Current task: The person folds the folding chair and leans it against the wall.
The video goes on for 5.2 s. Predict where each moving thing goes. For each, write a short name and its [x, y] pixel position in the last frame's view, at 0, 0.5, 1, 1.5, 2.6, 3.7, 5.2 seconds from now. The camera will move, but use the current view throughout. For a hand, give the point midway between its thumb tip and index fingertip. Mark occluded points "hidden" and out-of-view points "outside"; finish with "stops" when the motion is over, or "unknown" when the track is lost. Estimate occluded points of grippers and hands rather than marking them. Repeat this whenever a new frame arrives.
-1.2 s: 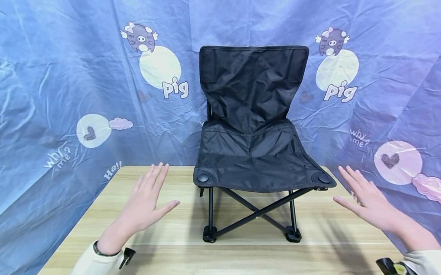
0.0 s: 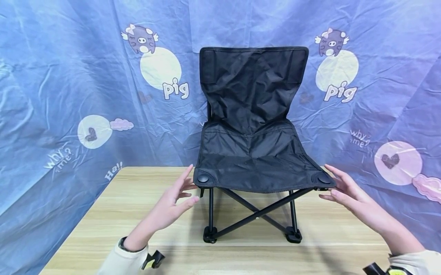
left hand: [198, 183] [201, 179] [201, 178] [202, 176] [207, 167] [216, 156] [225, 145]
right hand: [336, 180] [332, 180] [332, 182] [332, 180] [327, 171] [319, 159] [307, 150]

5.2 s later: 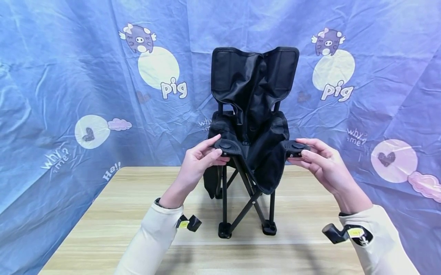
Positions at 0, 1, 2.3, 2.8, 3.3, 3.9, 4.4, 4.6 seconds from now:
left hand: [224, 144] [233, 138] [242, 135] [244, 133] [243, 133] [230, 137] [222, 154] [222, 165]
right hand: [305, 148] [294, 141] [286, 141] [282, 139] [282, 139] [289, 143] [295, 159] [293, 169]

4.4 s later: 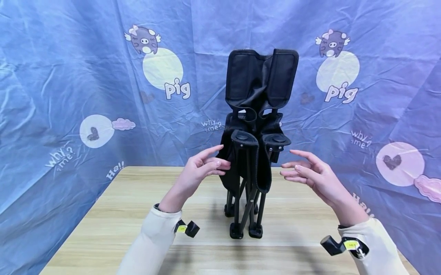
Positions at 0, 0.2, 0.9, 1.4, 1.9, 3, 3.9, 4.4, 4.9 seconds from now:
black folding chair: [255, 141] [255, 141] [255, 141] [255, 141] [255, 141] [255, 139] [251, 136] [249, 132] [247, 128]
left hand: [226, 154] [225, 165] [223, 190] [228, 209] [232, 222] [237, 232] [237, 225] [237, 218] [236, 211]
right hand: [299, 160] [297, 170] [283, 198] [273, 214] [268, 224] [265, 231] [264, 225] [262, 218] [260, 212]

